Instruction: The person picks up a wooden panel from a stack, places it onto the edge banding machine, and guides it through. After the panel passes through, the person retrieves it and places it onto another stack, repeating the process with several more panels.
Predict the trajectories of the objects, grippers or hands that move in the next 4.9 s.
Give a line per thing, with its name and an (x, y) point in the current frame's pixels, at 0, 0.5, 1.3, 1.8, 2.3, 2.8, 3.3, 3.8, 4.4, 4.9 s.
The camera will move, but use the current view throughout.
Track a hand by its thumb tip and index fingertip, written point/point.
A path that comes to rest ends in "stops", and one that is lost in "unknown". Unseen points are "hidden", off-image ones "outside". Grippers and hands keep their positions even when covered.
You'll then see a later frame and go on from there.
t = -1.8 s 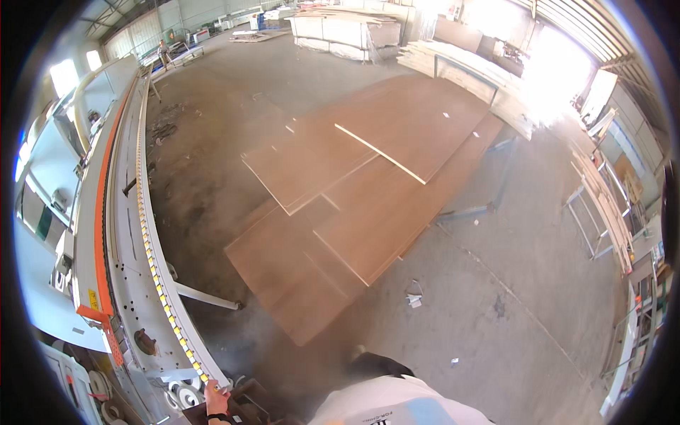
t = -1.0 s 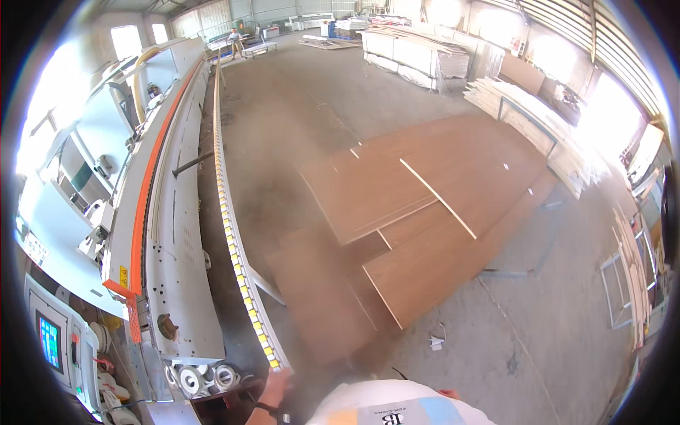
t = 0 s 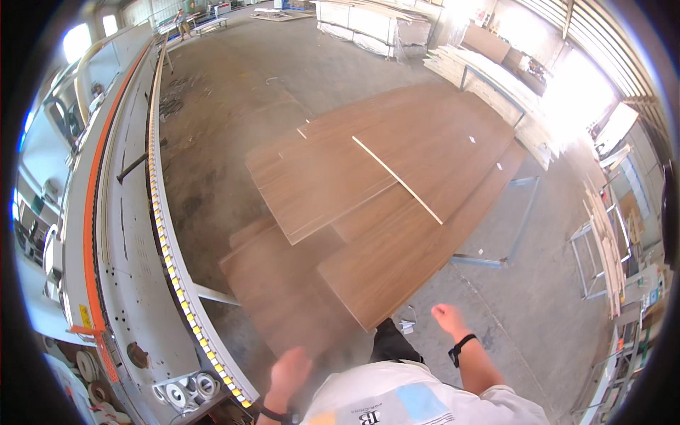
wide brown wooden panel: (442, 152) (442, 152) (454, 151) (451, 156) (453, 151) (442, 158) (425, 165) (393, 214) (333, 286) (290, 335)
left hand: (306, 360)/(300, 348) (381, 354)/(375, 349) (381, 331)/(381, 333) (378, 324)/(377, 325) (363, 337)/(364, 334) (404, 262)/(405, 264) (375, 280)/(371, 281) (337, 322)/(334, 328) (258, 408)/(265, 409) outside
right hand: (433, 307)/(434, 308) (438, 226)/(443, 216) (461, 237)/(462, 228) (482, 231)/(475, 239) (479, 229)/(471, 237) (447, 254)/(435, 259) (459, 238)/(450, 247) (445, 248)/(444, 255) (436, 280)/(427, 289) (415, 317)/(407, 323)

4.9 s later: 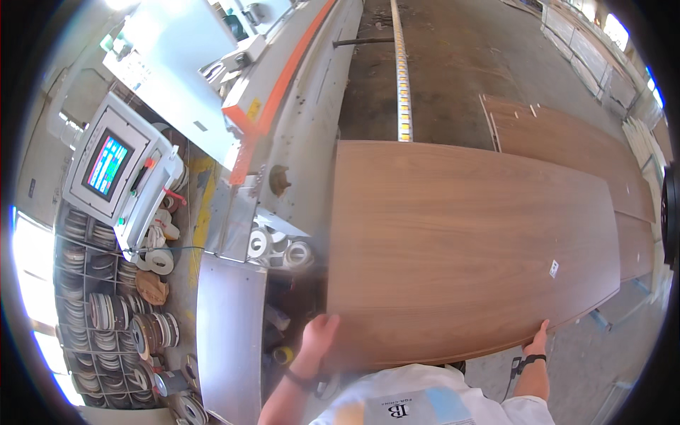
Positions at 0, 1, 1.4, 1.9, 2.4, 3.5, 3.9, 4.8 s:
wide brown wooden panel: (483, 253) (427, 251) (425, 250) (419, 253) (400, 255) (376, 189) (426, 30) (426, 30)
left hand: (335, 315)/(332, 319) (296, 327)/(277, 310) (293, 326)/(274, 309) (294, 318)/(277, 302) unknown
right hand: (548, 316)/(534, 319) (536, 326)/(522, 325) (537, 322)/(525, 320) (547, 328)/(534, 326) (527, 329)/(510, 330) (519, 267)/(514, 279) (358, 285)/(356, 282) (373, 275)/(376, 279)

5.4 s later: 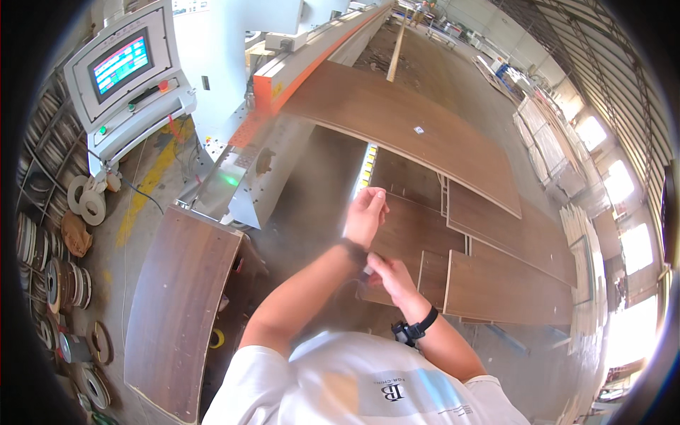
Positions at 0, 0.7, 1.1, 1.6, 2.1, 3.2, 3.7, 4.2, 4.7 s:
long narrow brown wooden panel: (508, 292) (508, 292) (508, 292) (508, 292) (508, 292) (511, 279) (469, 273) (423, 250) (412, 256)
left hand: (384, 192)/(386, 194) (421, 280)/(420, 285) (419, 280)/(419, 282) (415, 296)/(413, 300) (382, 306)/(377, 310) (440, 285)/(430, 288) (366, 244)/(360, 251) (259, 202)/(252, 209) (327, 247)/(313, 228)
right hand: (379, 249)/(368, 258) (412, 221)/(413, 219) (450, 209)/(441, 211) (421, 244)/(419, 245) (422, 376)/(419, 383) (448, 370)/(444, 373) (486, 312)/(476, 317) (432, 300)/(418, 309) (483, 314)/(471, 321)

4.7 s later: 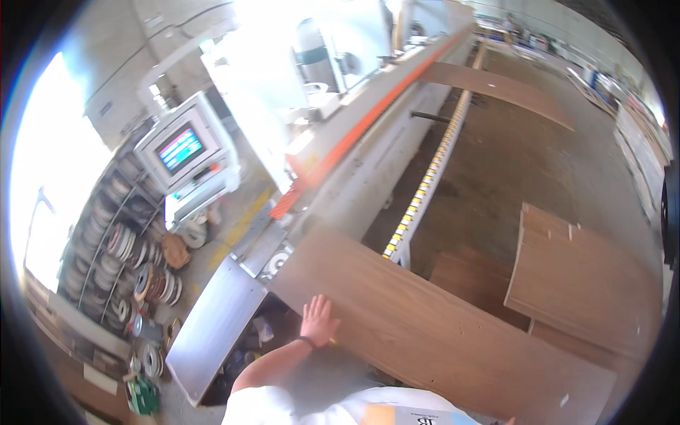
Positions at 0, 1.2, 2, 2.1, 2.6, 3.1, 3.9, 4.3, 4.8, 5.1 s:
long narrow brown wooden panel: (446, 340) (422, 325) (398, 288) (391, 288) (398, 263) (421, 235) (527, 128) stops
medium-width brown wooden panel: (590, 292) (590, 292) (590, 292) (590, 292) (590, 292) (590, 292) (590, 292) (590, 292) (590, 292) (597, 304)
left hand: (343, 316)/(334, 297) (327, 297)/(314, 281) (312, 265)/(301, 252) (307, 269)/(296, 257) (323, 247)/(312, 236) (342, 219)/(331, 210) (317, 358)/(316, 356) (426, 351)/(424, 350) (493, 311)/(488, 307) (504, 285)/(491, 281)
right hand: (520, 415)/(504, 419) (531, 397)/(519, 400) (517, 374)/(506, 376) (514, 369)/(502, 374) (535, 342)/(521, 348) (532, 311)/(531, 322) (472, 397)/(471, 405) (482, 410)/(477, 416) outside outside

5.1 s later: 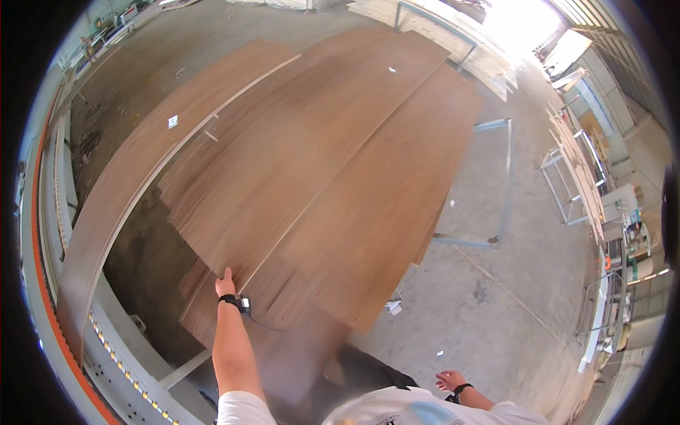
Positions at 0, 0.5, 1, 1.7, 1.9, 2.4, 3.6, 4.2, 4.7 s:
medium-width brown wooden panel: (303, 149) (327, 171) (318, 220) (300, 309) (278, 352) (254, 371) (259, 363) (233, 373) (221, 372)
left hand: (229, 265)/(223, 275) (285, 298)/(278, 298) (292, 373)/(288, 370) outside outside outside outside outside outside
right hand: (438, 372)/(437, 375) (430, 348)/(429, 351) (400, 276)/(398, 281) (374, 319)/(373, 326) (348, 363)/(348, 369) (330, 381)/(340, 378) (390, 249)/(388, 254) (367, 267)/(370, 274) (349, 268)/(358, 277)

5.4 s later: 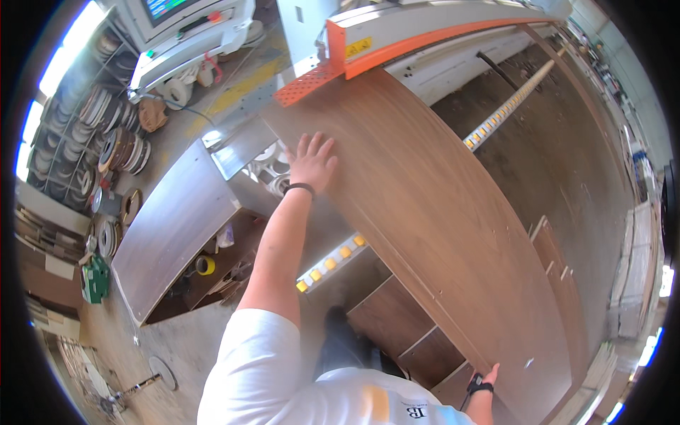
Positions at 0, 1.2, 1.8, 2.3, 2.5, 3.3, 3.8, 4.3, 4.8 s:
medium-width brown wooden panel: (441, 218) (562, 182) stops
narrow brown wooden panel: hidden (489, 415) (488, 411) outside outside (452, 384) (448, 373) (442, 357) (438, 323)
left hand: (334, 155)/(329, 138) (362, 328)/(361, 326) (427, 367)/(424, 363) (438, 375)/(432, 371) (433, 359)/(426, 354) (288, 193)/(280, 174) (326, 281)/(316, 251) (333, 276)/(323, 249) (343, 231)/(330, 204)
right hand: (499, 359)/(488, 355) (420, 396)/(409, 398) outside outside (396, 424)/(390, 422) (409, 403)/(404, 403) (435, 407)/(430, 401) (447, 409)/(439, 401) (465, 396)/(456, 390)

